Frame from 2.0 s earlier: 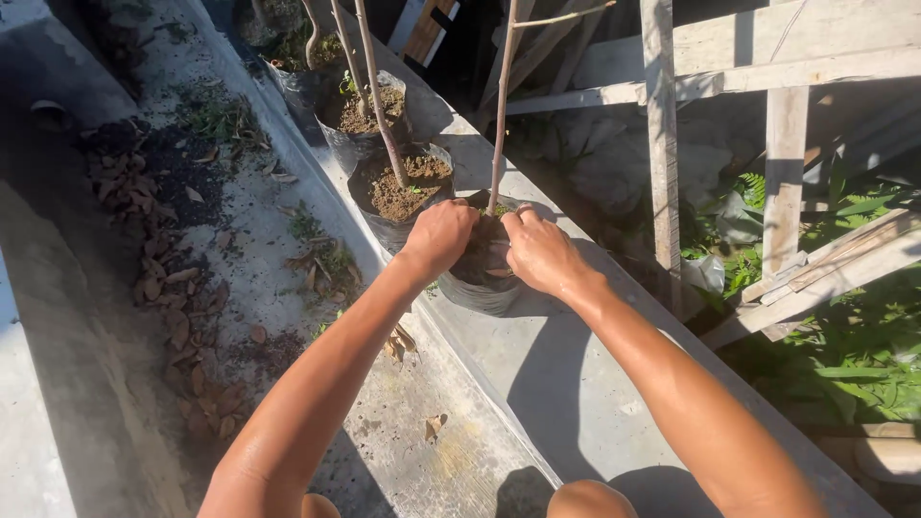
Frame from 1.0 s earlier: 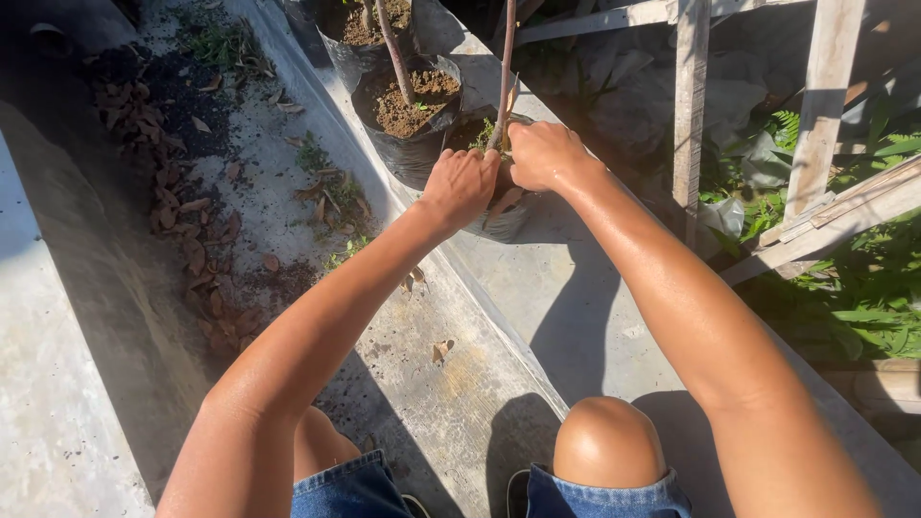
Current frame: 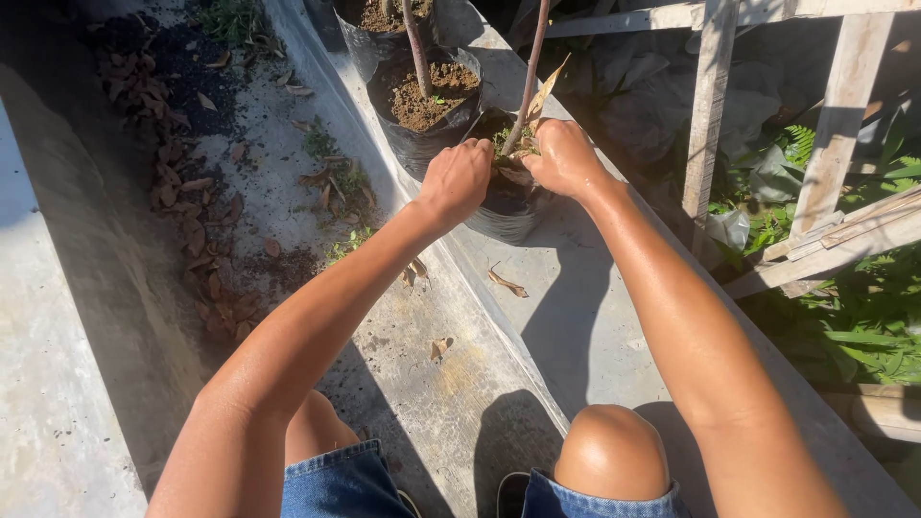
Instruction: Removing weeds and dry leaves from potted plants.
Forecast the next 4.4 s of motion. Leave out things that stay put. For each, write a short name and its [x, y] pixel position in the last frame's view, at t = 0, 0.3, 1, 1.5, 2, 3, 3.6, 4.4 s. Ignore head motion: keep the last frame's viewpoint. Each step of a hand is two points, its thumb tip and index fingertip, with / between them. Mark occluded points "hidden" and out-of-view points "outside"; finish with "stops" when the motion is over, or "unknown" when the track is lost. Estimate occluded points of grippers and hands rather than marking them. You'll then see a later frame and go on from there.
long tan dry leaf: [545, 92] [568, 97] [570, 120] [536, 118] [531, 124] [535, 161] stops
grey-brown dry leaf: [515, 174] [534, 163] [523, 175] hidden hidden [519, 196] [537, 191] [522, 192]
clump of green weeds: hidden hidden [509, 139] [495, 141] [467, 120] hidden [497, 116] [499, 127]
left hand: [482, 158]/[482, 158] [505, 150]/[486, 135] [505, 146]/[489, 144] [480, 168]/[475, 165] [460, 112]/[444, 128] [495, 140]/[480, 137] [493, 139]/[495, 136] [505, 161]/[500, 155]
right hand: [527, 158]/[540, 147] [525, 138]/[530, 145] [537, 151]/[533, 140] [511, 169]/[524, 162] [515, 157]/[525, 158] [533, 168]/[540, 154] [540, 172]/[537, 149] [549, 170]/[546, 155]

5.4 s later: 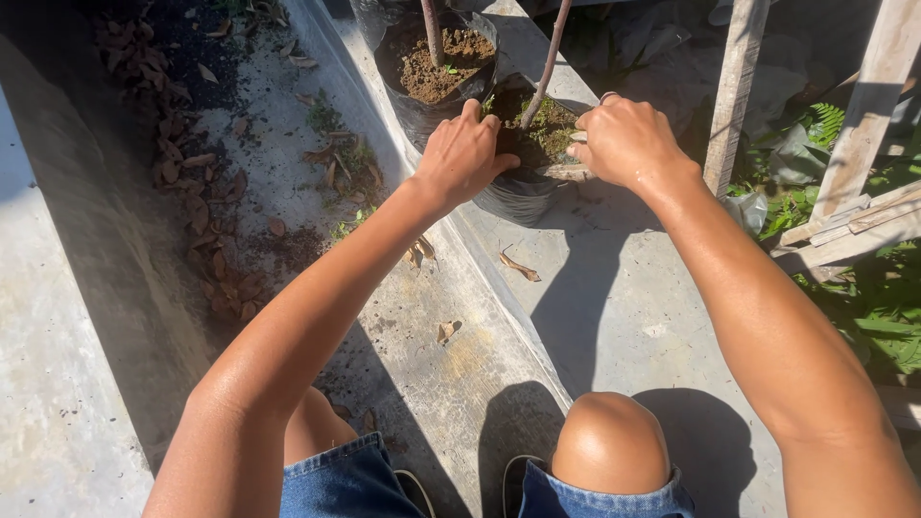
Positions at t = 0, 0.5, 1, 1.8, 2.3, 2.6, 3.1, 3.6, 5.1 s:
long tan dry leaf: [578, 135] [568, 137] [548, 130] [516, 143] [579, 99] [557, 114] [520, 138] [587, 102] hidden
grey-brown dry leaf: [564, 173] [547, 173] [530, 169] [501, 181] [550, 141] [548, 157] [556, 149] [564, 140] [601, 223]
clump of green weeds: [486, 105] [481, 100] [476, 103] [460, 166] [475, 186] [464, 175] [463, 178] [481, 196] [513, 221]
left hand: [515, 159]/[488, 135] [494, 130]/[479, 132] [493, 136]/[478, 135] [444, 145]/[455, 160] [458, 160]/[466, 180] [489, 160]/[484, 183] [485, 162]/[490, 176] [496, 162]/[500, 181] [519, 227]/[514, 208]
right hand: [578, 150]/[585, 128] [557, 155]/[559, 137] [533, 142]/[550, 120] [516, 152]/[522, 130] [571, 100]/[585, 91] [584, 109]/[582, 105] [504, 146]/[511, 127] [579, 113]/[591, 99] [535, 241]/[566, 205]

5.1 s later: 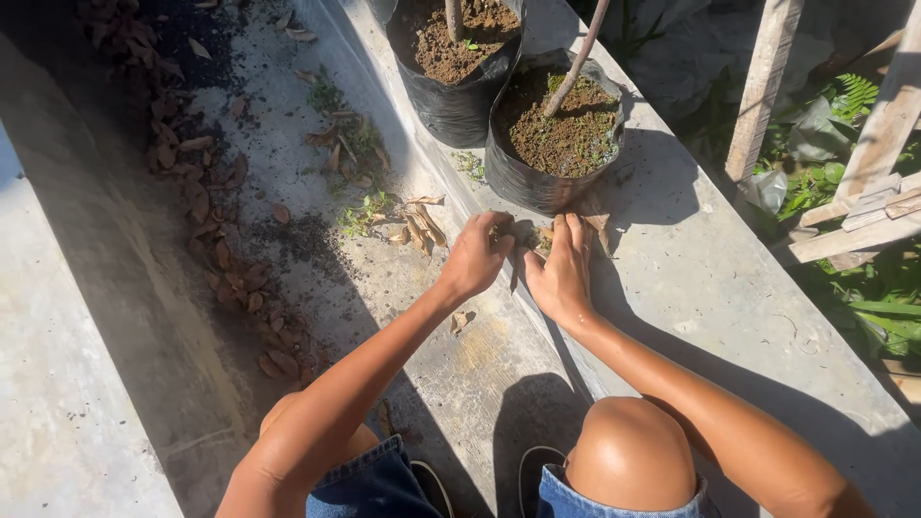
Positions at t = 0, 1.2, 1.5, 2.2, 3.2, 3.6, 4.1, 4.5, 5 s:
grey-brown dry leaf: [596, 230] [497, 368] [497, 368] [497, 368] hidden hidden hidden hidden hidden
clump of green weeds: [502, 233] [431, 305] [431, 305] [431, 305] [431, 305] hidden hidden hidden hidden
left hand: [509, 239]/[503, 218] [429, 205]/[422, 185] [422, 203]/[419, 183] [334, 362]/[335, 336] unknown
right hand: [526, 253]/[557, 214] [435, 142]/[441, 73] [443, 106]/[454, 95] [517, 232]/[516, 178] [476, 279]/[412, 231] outside outside outside outside

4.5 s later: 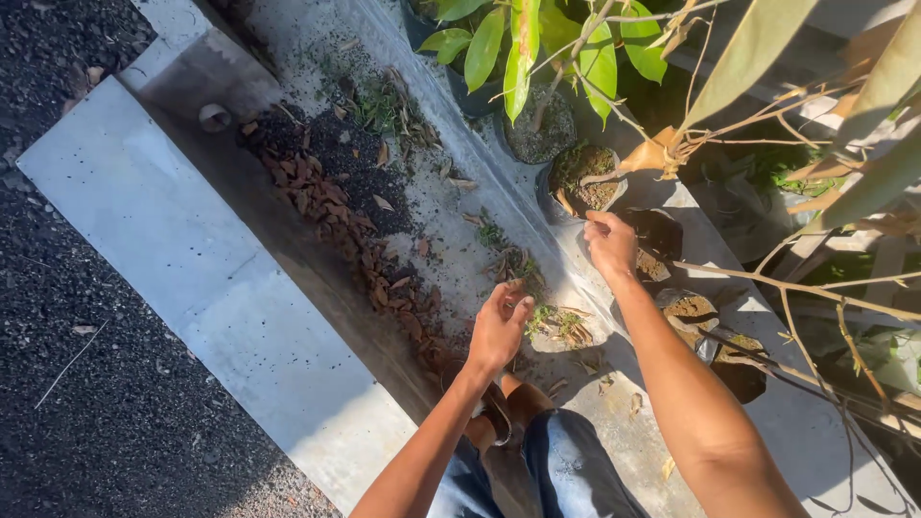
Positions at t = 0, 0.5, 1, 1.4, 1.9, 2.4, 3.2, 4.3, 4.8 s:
left hand: [530, 302]/[520, 287] [546, 236]/[539, 218] [534, 217]/[534, 200] [545, 177]/[543, 158] [534, 159]/[545, 157] [533, 166]/[539, 159] [535, 163]/[547, 156] [538, 157]/[548, 151] [542, 156]/[549, 151]
right hand: [588, 225]/[589, 217] [556, 218]/[566, 205] [561, 198]/[565, 197] [567, 166]/[574, 154] [552, 151]/[563, 138] [555, 145]/[563, 138] [561, 149]/[560, 146] [555, 161]/[569, 145] [594, 175]/[600, 179]

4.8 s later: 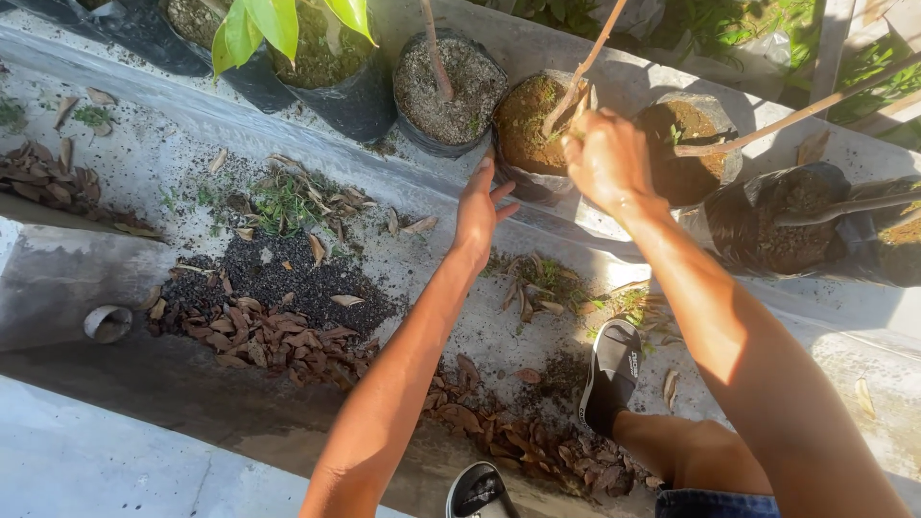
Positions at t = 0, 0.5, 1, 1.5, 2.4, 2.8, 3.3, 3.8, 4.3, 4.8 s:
left hand: [486, 161]/[490, 149] [512, 151]/[497, 123] [538, 136]/[538, 124] [540, 126]/[535, 124] [526, 101]/[522, 102] [507, 183]/[471, 161] [481, 163]/[483, 161] [475, 154]/[490, 145] [510, 151]/[506, 107] [509, 125]/[533, 99]
right hand: [571, 139]/[581, 139] [562, 154]/[557, 146] [565, 164]/[568, 157] [582, 143]/[578, 129] [584, 147]/[585, 119] [497, 147]/[532, 96] [506, 146]/[501, 126] [498, 141]/[495, 134] [581, 131]/[572, 114] [565, 137]/[545, 90]

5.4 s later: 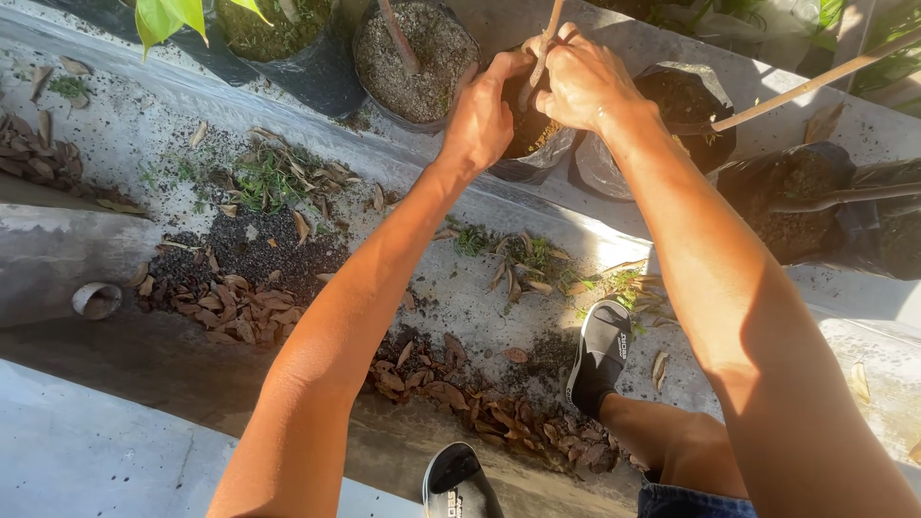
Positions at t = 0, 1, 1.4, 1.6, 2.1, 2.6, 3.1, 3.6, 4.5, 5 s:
thin green weed sprig: hidden hidden [596, 103] [601, 117] [631, 86] [631, 86] [631, 86] [631, 86] hidden hidden
left hand: [493, 104]/[523, 64] [521, 116]/[522, 103] [526, 115]/[522, 103] [523, 113]/[521, 100] [531, 156]/[531, 132] [545, 170]/[562, 130] [576, 179]/[583, 162] [623, 170]/[610, 147] unknown
right hand: [543, 102]/[532, 50] [531, 119]/[538, 107] [533, 145]/[535, 120] [572, 178]/[572, 154] [624, 197]/[631, 191] [609, 205]/[608, 184] [631, 232]/[629, 213] [633, 187]/[630, 173] outside outside

